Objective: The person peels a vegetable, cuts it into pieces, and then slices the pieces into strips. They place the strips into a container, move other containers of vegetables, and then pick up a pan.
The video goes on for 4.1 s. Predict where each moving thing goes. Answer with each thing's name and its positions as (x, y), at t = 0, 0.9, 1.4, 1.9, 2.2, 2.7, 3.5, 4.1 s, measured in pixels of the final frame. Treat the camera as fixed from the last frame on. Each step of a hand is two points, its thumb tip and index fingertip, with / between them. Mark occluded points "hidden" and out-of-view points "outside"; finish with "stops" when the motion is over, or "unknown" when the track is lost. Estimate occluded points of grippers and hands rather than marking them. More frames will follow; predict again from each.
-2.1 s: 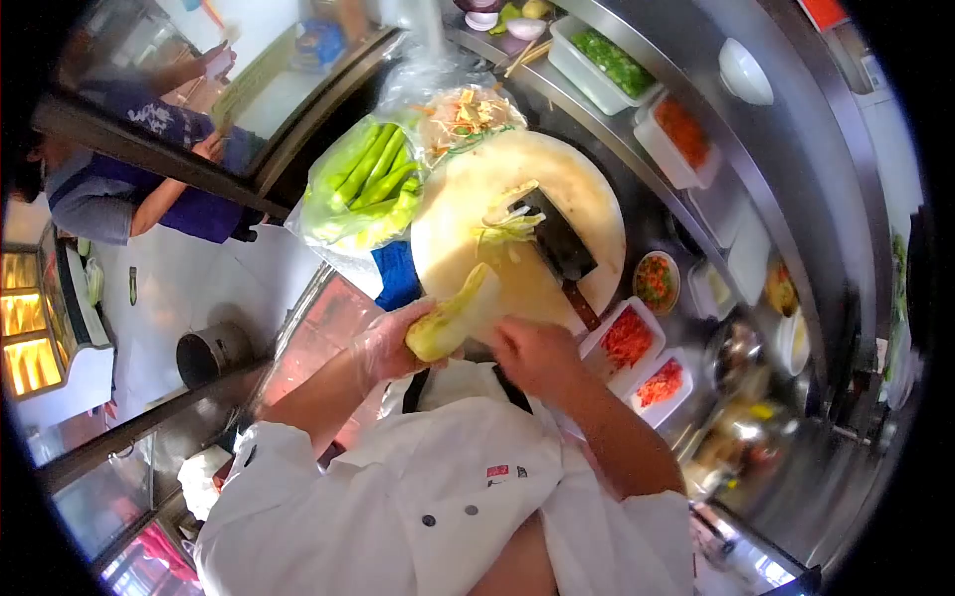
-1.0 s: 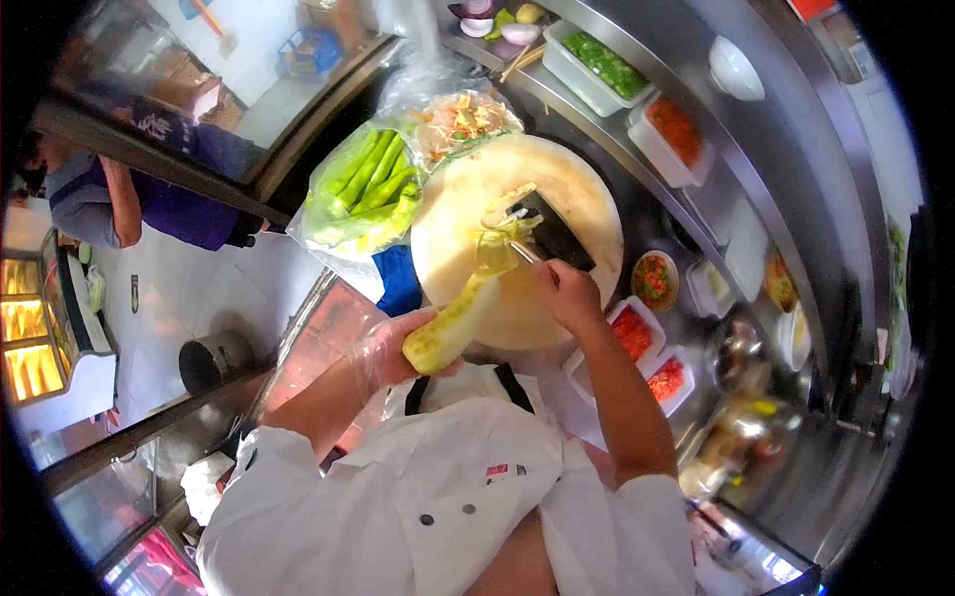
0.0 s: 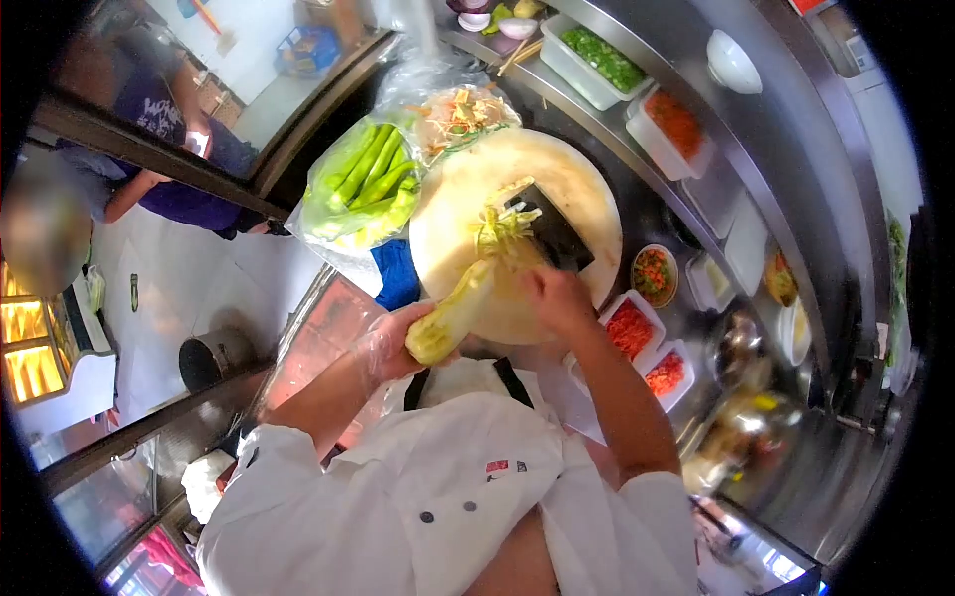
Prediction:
long pale green vegetable: (451, 316) (453, 311) (451, 300) (454, 302) (451, 302) (448, 301) (449, 299) (439, 291)
metal vegetable peeler: (512, 264) (503, 260) (521, 246) (498, 280) (484, 297) (484, 293) (455, 293) (509, 258)
left hand: (431, 298)/(459, 307) (437, 295)/(463, 305) (430, 286)/(459, 298) (434, 287)/(465, 294) (438, 283)/(467, 296) (435, 282)/(459, 295) (426, 277)/(454, 289) (413, 269)/(447, 284)
right hand: (522, 280)/(530, 286) (520, 274)/(527, 280) (535, 267)/(539, 272) (505, 296)/(511, 298) (493, 312)/(501, 314) (497, 310)/(504, 314) (482, 302)/(490, 306) (524, 279)/(527, 287)

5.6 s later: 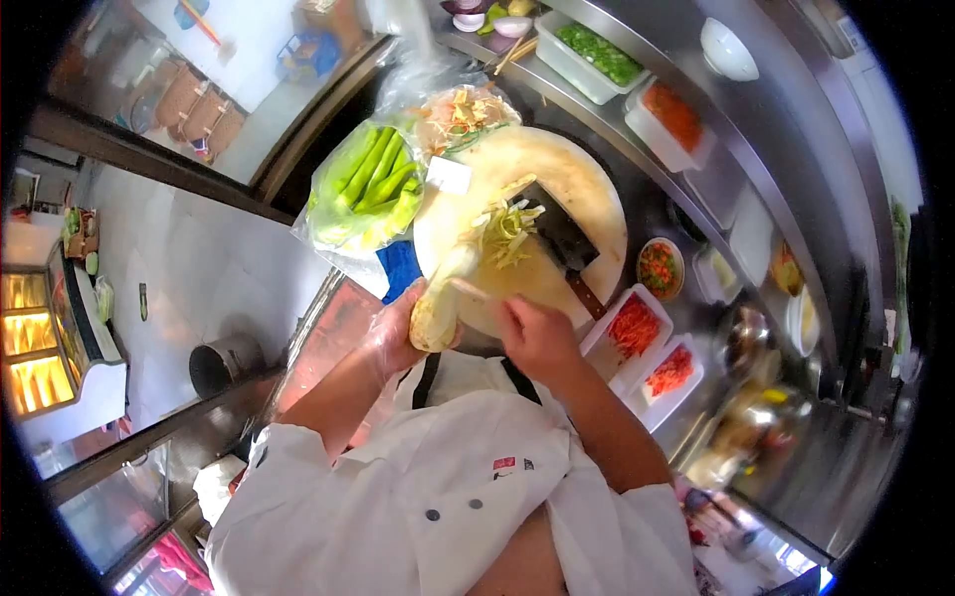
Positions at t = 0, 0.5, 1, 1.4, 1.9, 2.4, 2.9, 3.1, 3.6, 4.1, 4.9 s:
long pale green vegetable: (443, 298) (441, 244) (453, 296) (441, 327) (439, 318) (441, 311) (445, 296) (447, 296) (445, 298) (447, 297) (433, 306)
metal vegetable peeler: (472, 291) (528, 268) (527, 284) (515, 276) (509, 279) (504, 272) (492, 276) (509, 262) (474, 279) (506, 268) (540, 242)
left hand: (419, 276)/(451, 291) (402, 254)/(447, 225) (470, 299)/(469, 269) (448, 329)/(465, 308) (451, 317)/(460, 294) (456, 327)/(463, 295) (452, 325)/(445, 287) (454, 324)/(448, 280) (443, 320)/(436, 281) (439, 317)/(429, 291) (444, 338)/(442, 282)
right hand: (500, 305)/(508, 310) (542, 296)/(537, 309) (547, 314)/(542, 322) (526, 288)/(532, 294) (527, 288)/(534, 294) (522, 282)/(530, 288) (502, 288)/(512, 297) (512, 271)/(522, 282) (498, 288)/(513, 300) (513, 280)/(525, 287) (547, 266)/(551, 273)

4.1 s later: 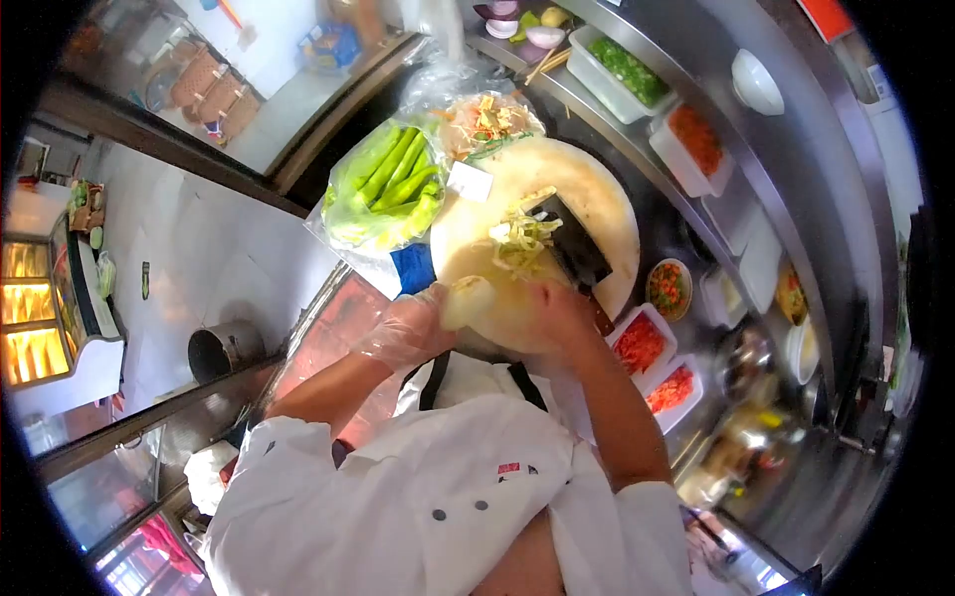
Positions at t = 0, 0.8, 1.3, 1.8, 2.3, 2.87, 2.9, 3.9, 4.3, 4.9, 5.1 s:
metal vegetable peeler: (522, 280) (559, 258) (472, 302) (472, 296) (501, 292) (531, 273) (532, 272) (527, 275) (530, 271) (466, 299) (518, 261)
left hand: (454, 325)/(445, 299) (464, 351)/(463, 292) (482, 340)/(481, 301) (472, 340)/(468, 299) (475, 341)/(473, 303) (466, 339)/(458, 303) (464, 338)/(455, 301) (458, 340)/(449, 309) (455, 340)/(443, 303) (463, 330)/(439, 262) (457, 332)/(433, 265)
right hand: (529, 292)/(539, 300) (564, 282)/(566, 288) (507, 318)/(518, 318) (508, 307)/(517, 309) (512, 297)/(525, 306) (537, 283)/(545, 292) (543, 279)/(551, 289) (540, 286)/(546, 292) (543, 284)/(549, 290) (488, 322)/(502, 324) (525, 288)/(536, 295)

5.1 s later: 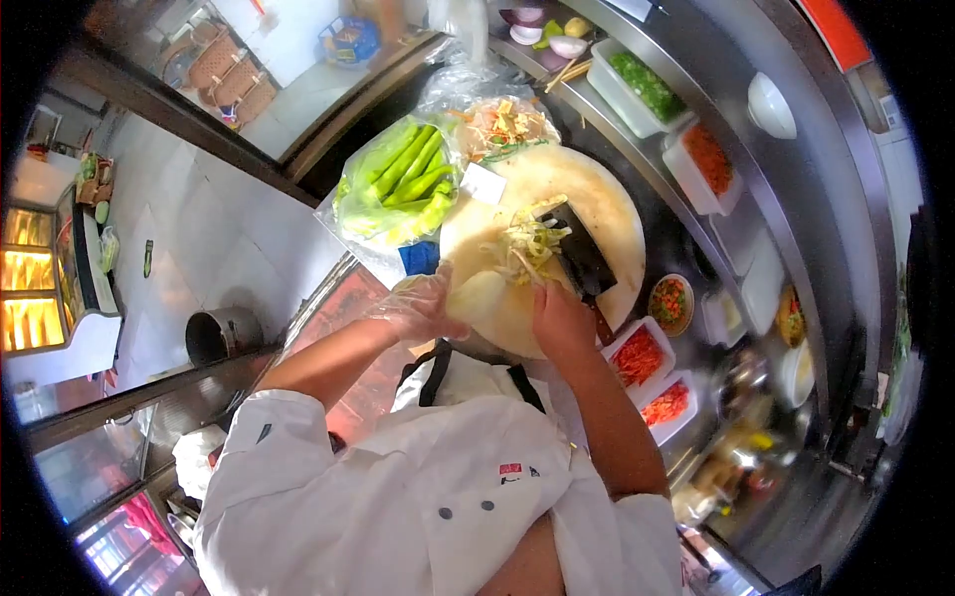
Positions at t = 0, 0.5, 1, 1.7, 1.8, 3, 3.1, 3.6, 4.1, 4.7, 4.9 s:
long pale green vegetable: (475, 298) (476, 293) (480, 281) (489, 284) (488, 306) (472, 290) (475, 287) (470, 303) stops
metal vegetable peeler: (527, 265) (556, 253) (519, 282) (558, 278) (560, 279) (569, 249) (546, 254) (535, 280) (504, 289) (532, 276) (482, 298)
left hand: (463, 331)/(443, 263) (458, 327)/(447, 256) (439, 303)/(455, 249) (470, 321)/(464, 257) (476, 374)/(502, 322) (489, 321)/(484, 271) (487, 314)/(488, 268) (477, 333)/(472, 299) (478, 338)/(475, 293) (470, 343)/(471, 297) (465, 337)/(464, 297)
right hand: (532, 292)/(542, 300) (559, 276)/(565, 284) (531, 311)/(534, 310) (569, 301)/(567, 312) (565, 305)/(560, 316) (555, 272)/(568, 276) (555, 282)/(558, 285) (549, 298)/(554, 308) (522, 299)/(530, 313) (540, 288)/(547, 300) (509, 308)/(520, 321)

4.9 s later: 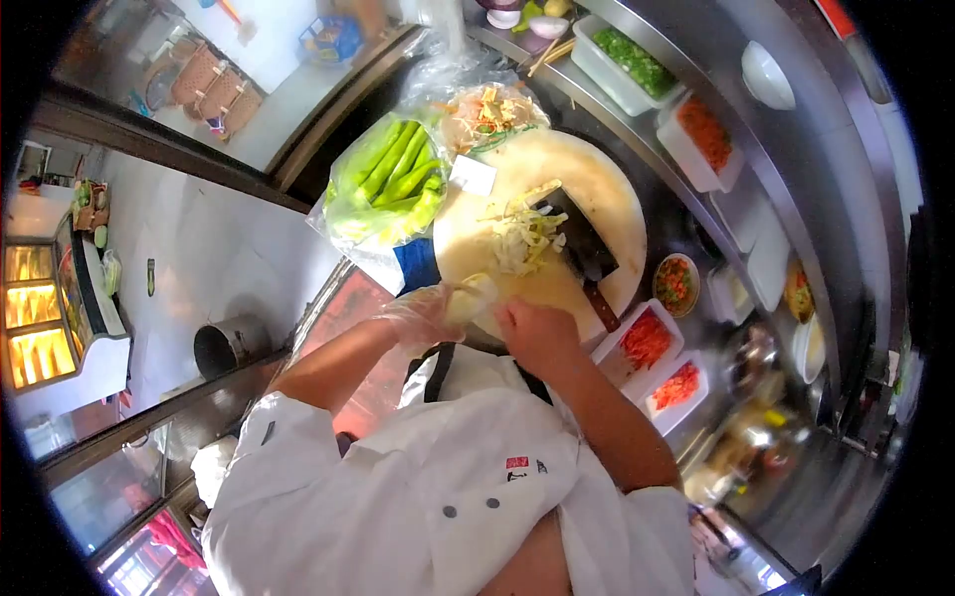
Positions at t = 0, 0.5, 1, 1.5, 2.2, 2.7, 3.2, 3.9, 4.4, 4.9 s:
long pale green vegetable: (470, 302) (471, 303) (468, 288) (465, 281) (449, 282) (448, 286) (453, 286) (515, 202) (571, 144) (550, 145)
metal vegetable peeler: (477, 295) (478, 288) (527, 268) (539, 256) (520, 237) (534, 279) (528, 271) (633, 305) (683, 243) (651, 199)
left hand: (463, 336)/(460, 294) (459, 328)/(446, 299) (450, 322)/(437, 291) (461, 308)/(455, 273) (445, 295)/(440, 260) (444, 299)/(438, 263) (461, 316)/(450, 279) (515, 227)/(511, 178) (567, 161)/(561, 125) (478, 245)/(480, 221)
right hand: (505, 304)/(518, 315) (501, 303)/(516, 312) (533, 290)/(546, 295) (513, 290)/(537, 281) (523, 270)/(530, 275) (539, 298)/(545, 305) (538, 298)/(539, 306) (613, 340)/(624, 323) (677, 260)/(681, 256) (642, 261)/(654, 240)

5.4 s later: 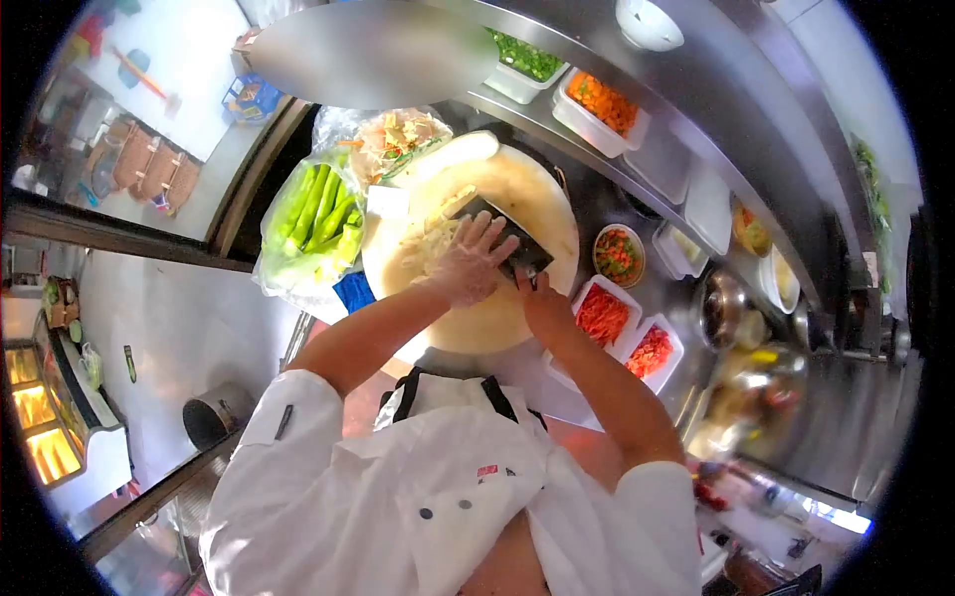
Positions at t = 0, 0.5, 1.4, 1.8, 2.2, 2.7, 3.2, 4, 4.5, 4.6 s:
long pale green vegetable: (451, 155) (451, 155) (451, 155) (451, 155) (451, 155) (451, 155) (451, 155) (451, 155) (474, 148) (474, 174)
cleaver with wooden handle: (516, 247) (550, 274) (489, 261) (527, 281) (444, 253) (444, 255) (420, 174) (534, 277) (539, 316) (540, 319)
pile of vegetable peels: (443, 247) (448, 256) (450, 254) (447, 256) (433, 248) (434, 245) (402, 125) (398, 133) stops
left hand: (499, 274)/(510, 236) (474, 236)/(459, 199) (449, 245)/(445, 220) (451, 281)/(436, 240) (450, 266)/(432, 230) (444, 262)/(437, 230) (393, 147)/(403, 129) (375, 106)/(372, 100) (465, 169)/(458, 147) (466, 193)/(461, 169)
right hand: (531, 297)/(521, 271) (574, 349)/(582, 319) (508, 319)/(508, 323) (527, 329)/(528, 334) (442, 311)/(447, 318) (441, 321)/(449, 325) (421, 214)/(428, 226) (533, 329)/(534, 340) (540, 364)/(540, 377) (544, 368)/(546, 376)

